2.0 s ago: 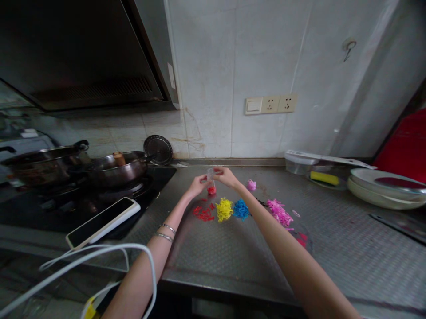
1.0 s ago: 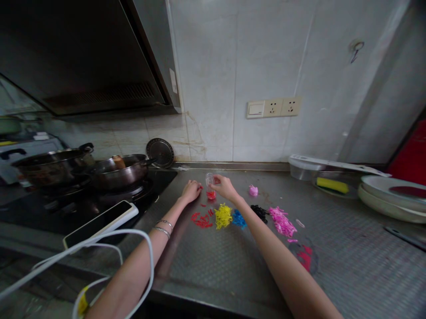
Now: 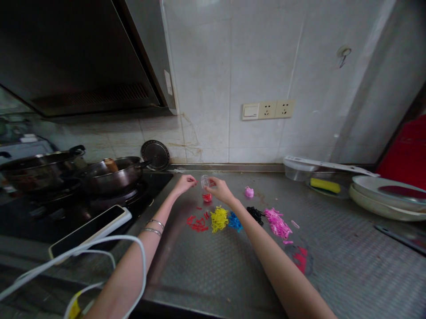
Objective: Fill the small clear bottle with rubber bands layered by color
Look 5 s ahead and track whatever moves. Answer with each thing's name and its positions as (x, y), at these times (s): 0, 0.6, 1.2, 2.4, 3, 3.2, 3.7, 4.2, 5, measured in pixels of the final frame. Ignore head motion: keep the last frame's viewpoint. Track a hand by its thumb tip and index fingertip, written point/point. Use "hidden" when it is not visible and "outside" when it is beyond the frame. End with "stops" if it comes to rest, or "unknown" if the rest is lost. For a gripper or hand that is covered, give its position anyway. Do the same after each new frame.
few red rubber bands: (195, 183) (200, 172) (203, 173) hidden hidden hidden hidden hidden hidden
left hand: (196, 182)/(196, 183) (201, 174)/(202, 174) (203, 174)/(206, 175) (202, 165)/(203, 166) (196, 208)/(199, 207) (198, 207)/(201, 207) (194, 204)/(196, 205) (188, 215)/(189, 217) (193, 225)/(193, 225)

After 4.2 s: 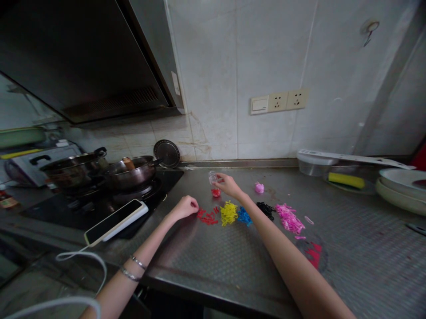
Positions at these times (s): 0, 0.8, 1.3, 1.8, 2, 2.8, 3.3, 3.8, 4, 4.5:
pinch of red rubber bands: (200, 213) (203, 216) (205, 210) (205, 172) (211, 170) (216, 174) (214, 174) hidden hidden hidden
left hand: (198, 209)/(199, 211) (204, 218)/(203, 218) (205, 213)/(206, 214) (205, 173)/(205, 174) (210, 171)/(210, 172) (216, 171)/(216, 174) (212, 174)/(213, 173) (211, 172)/(212, 171) (208, 178)/(208, 180) (212, 211)/(218, 210)

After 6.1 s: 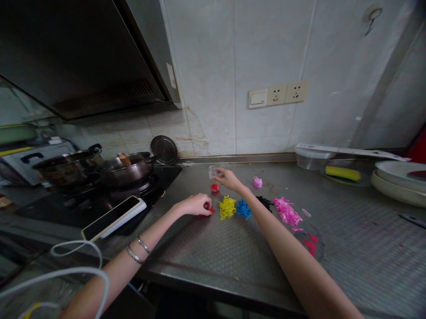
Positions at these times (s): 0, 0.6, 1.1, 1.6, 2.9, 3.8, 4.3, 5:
bunch of red rubber bands: (210, 210) (209, 210) (204, 179) (211, 163) hidden hidden hidden hidden
few red rubber bands: hidden hidden (203, 215) (203, 215) (203, 215) (203, 215) (204, 215) (207, 163)
left hand: (212, 214)/(209, 212) (207, 214)/(209, 213) (204, 182)/(206, 181) (208, 164)/(209, 166) (218, 157)/(217, 160) (199, 204)/(201, 205) (203, 216)/(202, 215) (208, 164)/(209, 165)

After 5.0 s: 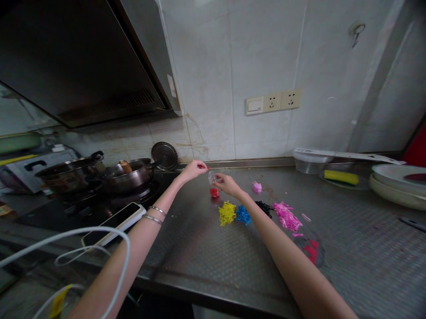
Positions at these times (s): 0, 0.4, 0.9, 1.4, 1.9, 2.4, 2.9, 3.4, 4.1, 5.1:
small clear bottle: (213, 185) (214, 186) (214, 184) (215, 182) (224, 183) stops
pinch of yellow rubber bands: hidden hidden hidden hidden hidden hidden (228, 203) (228, 200) (227, 186) (225, 170)
left hand: (208, 170)/(208, 171) (213, 172)/(213, 173) (213, 187)/(216, 176) (218, 186)/(218, 180) (228, 188)/(227, 182) stops
right hand: (213, 183)/(213, 176) (214, 183)/(212, 177) (214, 183)/(212, 176) (217, 181)/(217, 174) (236, 202)/(226, 200) (232, 208)/(226, 206) (233, 205)/(231, 205) (231, 202)/(229, 201) (230, 186)/(229, 185) (229, 173)/(225, 172)

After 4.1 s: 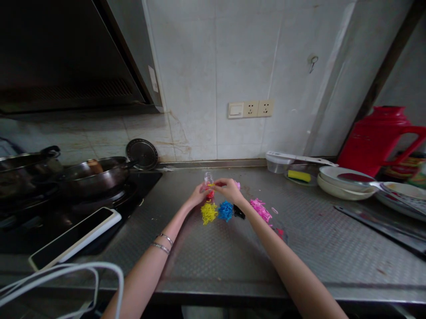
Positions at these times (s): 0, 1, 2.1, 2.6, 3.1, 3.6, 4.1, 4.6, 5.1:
pinch of yellow rubber bands: (210, 186) (208, 171) hidden hidden hidden hidden hidden hidden hidden
pinch of yellow rubber bands: hidden hidden hidden (211, 209) (210, 202) (212, 170) (209, 170) hidden hidden
right hand: (213, 187)/(212, 186) (212, 174)/(208, 173) (215, 210)/(211, 208) (215, 214)/(210, 213) (212, 207)/(209, 206) (210, 172)/(211, 172) (207, 172)/(208, 171) (211, 173)/(210, 171) (212, 212)/(205, 209)

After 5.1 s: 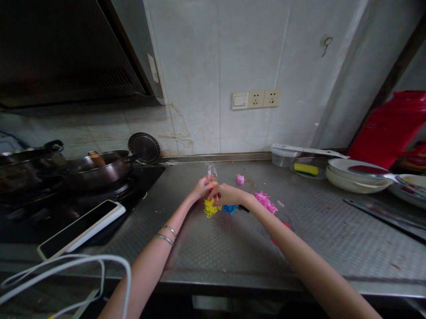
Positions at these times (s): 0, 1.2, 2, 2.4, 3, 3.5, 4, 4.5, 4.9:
pinch of yellow rubber bands: hidden (209, 203) (211, 179) (213, 160) (211, 166) hidden hidden hidden hidden
right hand: (215, 205)/(209, 202) (211, 205)/(209, 204) (214, 180)/(212, 181) (215, 160)/(215, 162) (212, 164)/(212, 164) (216, 164)/(216, 164) (213, 200)/(208, 197) stops

